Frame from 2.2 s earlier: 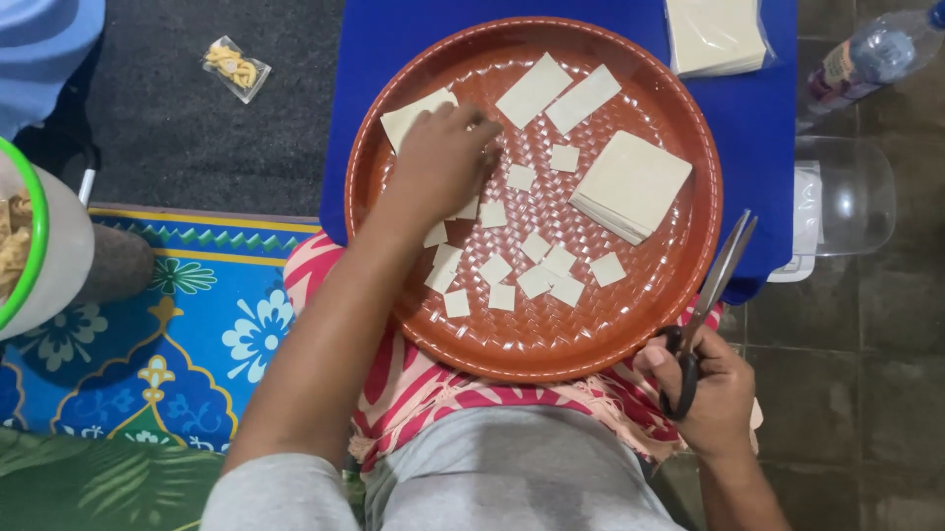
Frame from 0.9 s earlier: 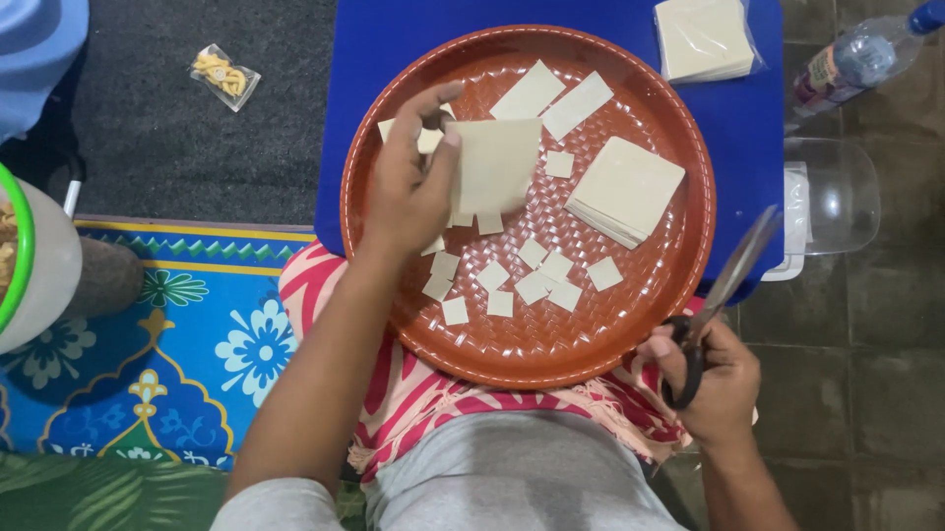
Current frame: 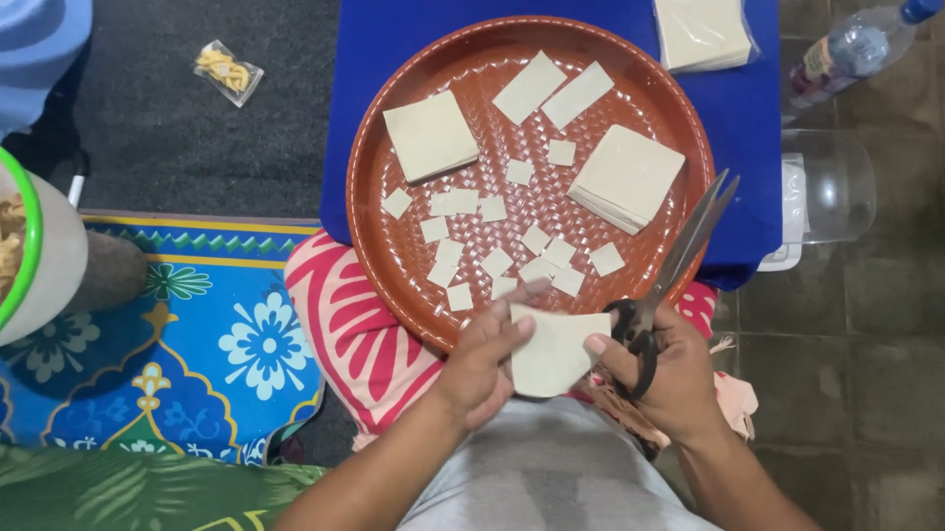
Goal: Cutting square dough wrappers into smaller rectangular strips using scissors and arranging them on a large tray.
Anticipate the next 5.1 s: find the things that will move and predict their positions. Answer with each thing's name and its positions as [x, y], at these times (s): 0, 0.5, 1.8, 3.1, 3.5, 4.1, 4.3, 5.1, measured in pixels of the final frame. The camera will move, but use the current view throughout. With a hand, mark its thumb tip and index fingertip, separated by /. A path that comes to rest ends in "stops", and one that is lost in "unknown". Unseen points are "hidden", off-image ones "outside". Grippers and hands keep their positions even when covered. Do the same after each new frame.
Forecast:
black-handled scissors: [661, 288] [690, 293] [621, 162] [629, 164] stops
large square dough wrapper: [557, 351] [570, 358] [504, 309] [603, 296] [611, 300] [559, 343] [551, 342] [514, 284]
left hand: [524, 320]/[536, 281] [555, 364]/[586, 361] [473, 298]/[499, 280] unknown
right hand: [589, 346]/[609, 324] [614, 344]/[624, 325] [638, 206]/[652, 192] [628, 300]/[627, 296] [635, 299]/[634, 295] [591, 367]/[582, 340] [580, 362]/[576, 338] [652, 265]/[652, 251]

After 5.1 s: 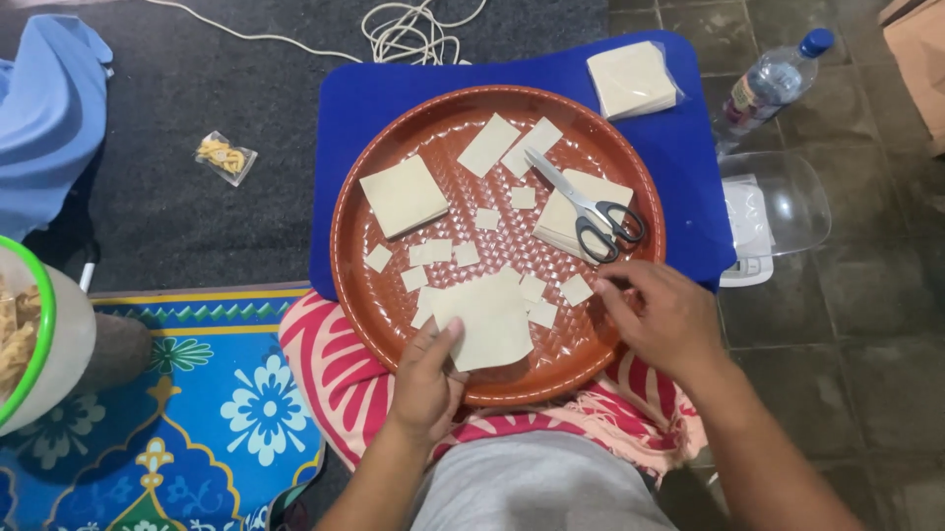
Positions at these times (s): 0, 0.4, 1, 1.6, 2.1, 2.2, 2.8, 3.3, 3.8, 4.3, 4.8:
large square dough wrapper: [484, 320] [488, 313] [496, 308] [500, 312] [502, 314] [502, 314] [494, 304] [454, 280] stops
small dough square: [576, 289] [566, 287] [530, 328] hidden hidden hidden hidden hidden hidden hidden hidden
left hand: [454, 327]/[475, 308] [433, 309]/[471, 288] [442, 301]/[491, 283] [456, 300]/[510, 287] [458, 302]/[514, 291] [458, 301]/[514, 291] [475, 325]/[472, 276] [459, 311]/[443, 263] [450, 302]/[447, 259] stops
right hand: [604, 288]/[603, 275] [581, 295]/[571, 276] [549, 323]/[539, 309] [512, 342]/[501, 332] [514, 347]/[502, 334] [513, 345]/[502, 332] [584, 247]/[590, 221] [595, 237]/[604, 224] [601, 236]/[620, 215] [604, 237]/[629, 223] [594, 257]/[616, 240]

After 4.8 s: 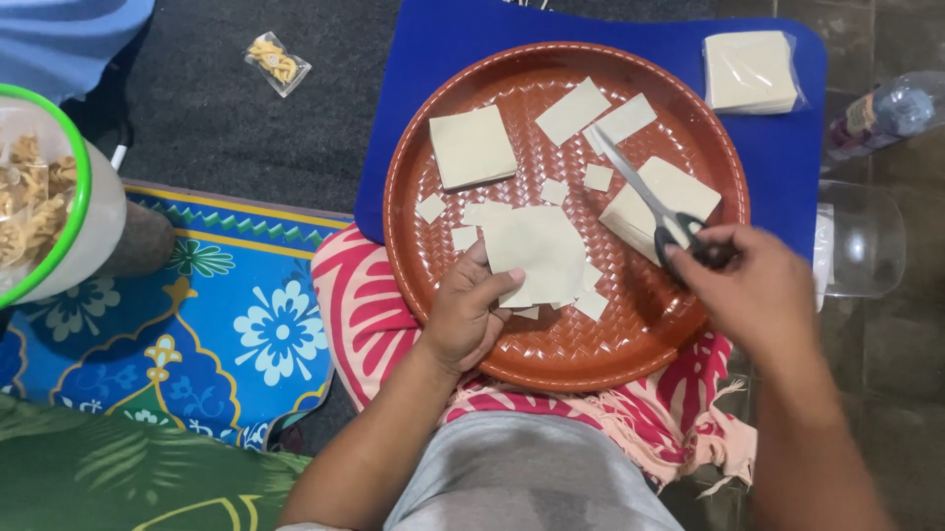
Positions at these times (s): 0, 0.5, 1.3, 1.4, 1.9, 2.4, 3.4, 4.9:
black-handled scissors: [660, 212] [592, 347] [572, 356] [570, 356] [567, 359] [566, 360] [708, 321] [712, 298]
large square dough wrapper: [533, 255] [527, 254] [536, 274] [535, 274] [531, 279] [528, 281] [549, 280] [560, 270]
left hand: [516, 278]/[525, 232] [514, 279]/[521, 235] [491, 269]/[534, 256] [489, 270]/[535, 258] [477, 273]/[527, 263] [469, 267]/[528, 257] [525, 291]/[525, 252] [573, 288]/[552, 254]
right hand: [673, 263]/[699, 250] [571, 409]/[584, 398] [560, 407]/[566, 410] [556, 410]/[565, 413] [552, 413]/[574, 418] [552, 414]/[568, 414] [599, 336]/[623, 323] [593, 294]/[630, 296]

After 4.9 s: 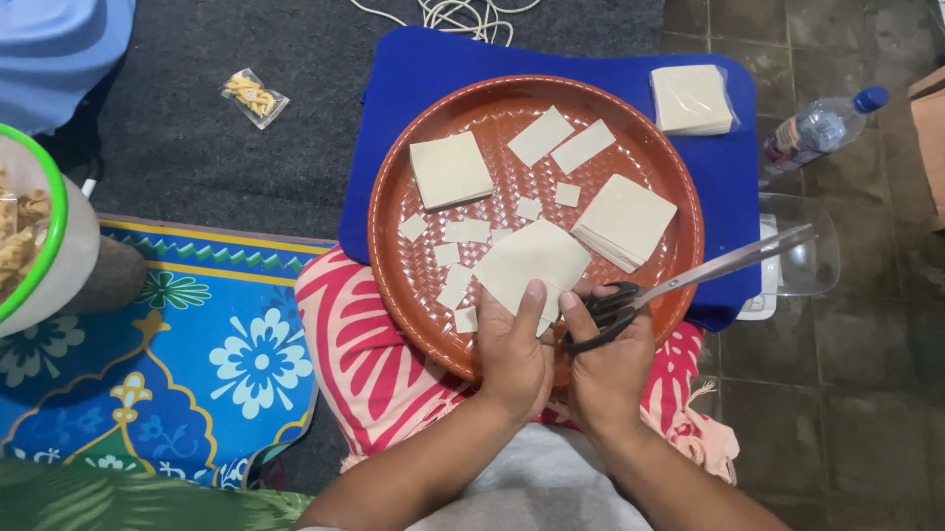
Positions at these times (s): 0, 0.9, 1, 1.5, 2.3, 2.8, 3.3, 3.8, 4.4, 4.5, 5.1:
black-handled scissors: [667, 286] [650, 228] [633, 234] [622, 236] [607, 352] [668, 342] [540, 392] [538, 390] [540, 390] [540, 390] [559, 416]
large square dough wrapper: [532, 271] [532, 320] [536, 324] [525, 318] [543, 327] [546, 327] [525, 301] [524, 298] [529, 301] [527, 300] [497, 273]
small dough square: hidden [571, 341] [569, 340] [556, 326] [573, 344] [575, 349] [561, 322] [560, 320] [565, 325] [563, 324] [535, 292]
left hand: [545, 286]/[524, 257] [428, 293]/[545, 251] [427, 296]/[547, 255] [472, 315]/[534, 282] [480, 301]/[560, 293] [474, 297]/[555, 282] [438, 289]/[537, 262] [438, 284]/[535, 251] [437, 287]/[534, 250] [440, 289]/[542, 253] [411, 268]/[502, 223]
right hand: [563, 292]/[596, 293] [589, 338]/[605, 301] [588, 336]/[596, 295] [580, 314]/[600, 283] [596, 371]/[608, 336] [606, 370]/[634, 329] [538, 455]/[554, 443] [536, 454]/[547, 438] [539, 452]/[549, 436] [537, 451]/[549, 437] [558, 505]/[576, 464]

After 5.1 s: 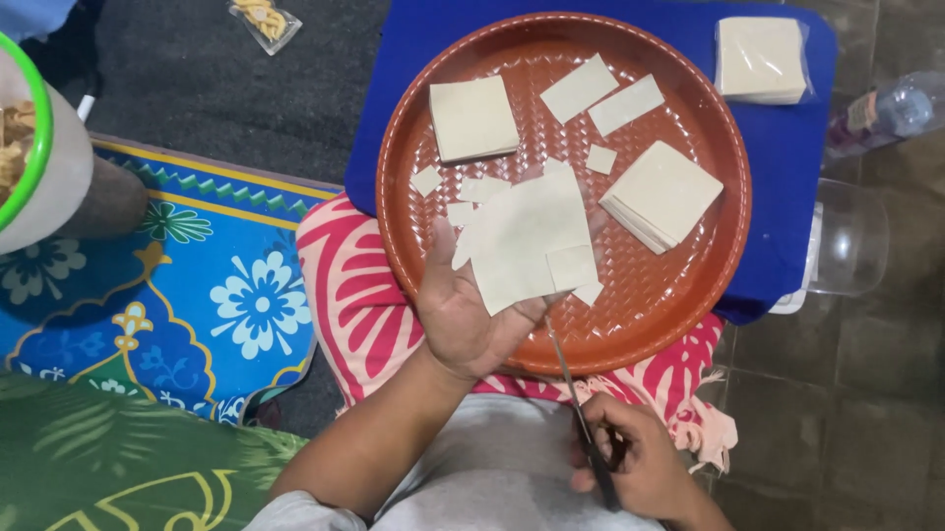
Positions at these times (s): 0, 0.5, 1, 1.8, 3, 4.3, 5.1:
large square dough wrapper: [532, 240] [537, 240] [537, 241] [557, 260] [561, 268] stops
small dough square: [571, 267] [579, 269] [579, 268] [595, 287] [600, 298] stops
left hand: [436, 225]/[543, 183] [452, 224]/[542, 182] [468, 230]/[548, 189] [514, 261]/[571, 235] [515, 270]/[571, 243] [517, 281]/[572, 251] [516, 279]/[572, 249]
right hand: [562, 485]/[586, 446] [572, 472]/[585, 440] [577, 465]/[589, 440] [577, 449]/[588, 432] [577, 454]/[586, 435] stops

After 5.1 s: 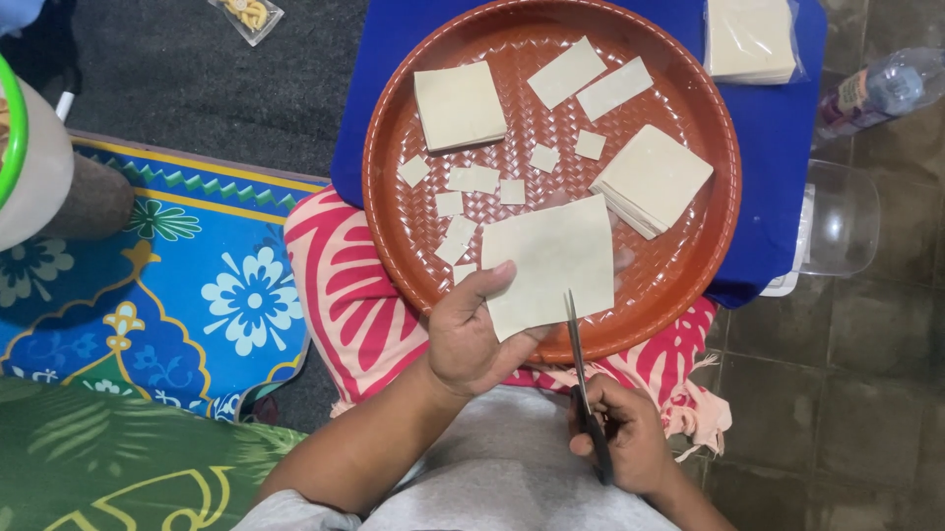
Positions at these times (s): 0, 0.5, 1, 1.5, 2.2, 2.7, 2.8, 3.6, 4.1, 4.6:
large square dough wrapper: [548, 264] [547, 265] [550, 267] [556, 265] [563, 275] [567, 286] [567, 287] [573, 289] [579, 299] [579, 299]
small dough square: [592, 294] [591, 294] [593, 295] [598, 293] [603, 302] [608, 312] [609, 312] [616, 315] [621, 325] [620, 324]
left hand: [503, 272]/[559, 239] [502, 273]/[558, 247] [506, 274]/[562, 241] [509, 276]/[560, 246] [516, 290]/[564, 262] [522, 295]/[574, 268] [521, 296]/[575, 270] [548, 332]/[560, 287] [533, 309]/[584, 280] [535, 315]/[582, 288]

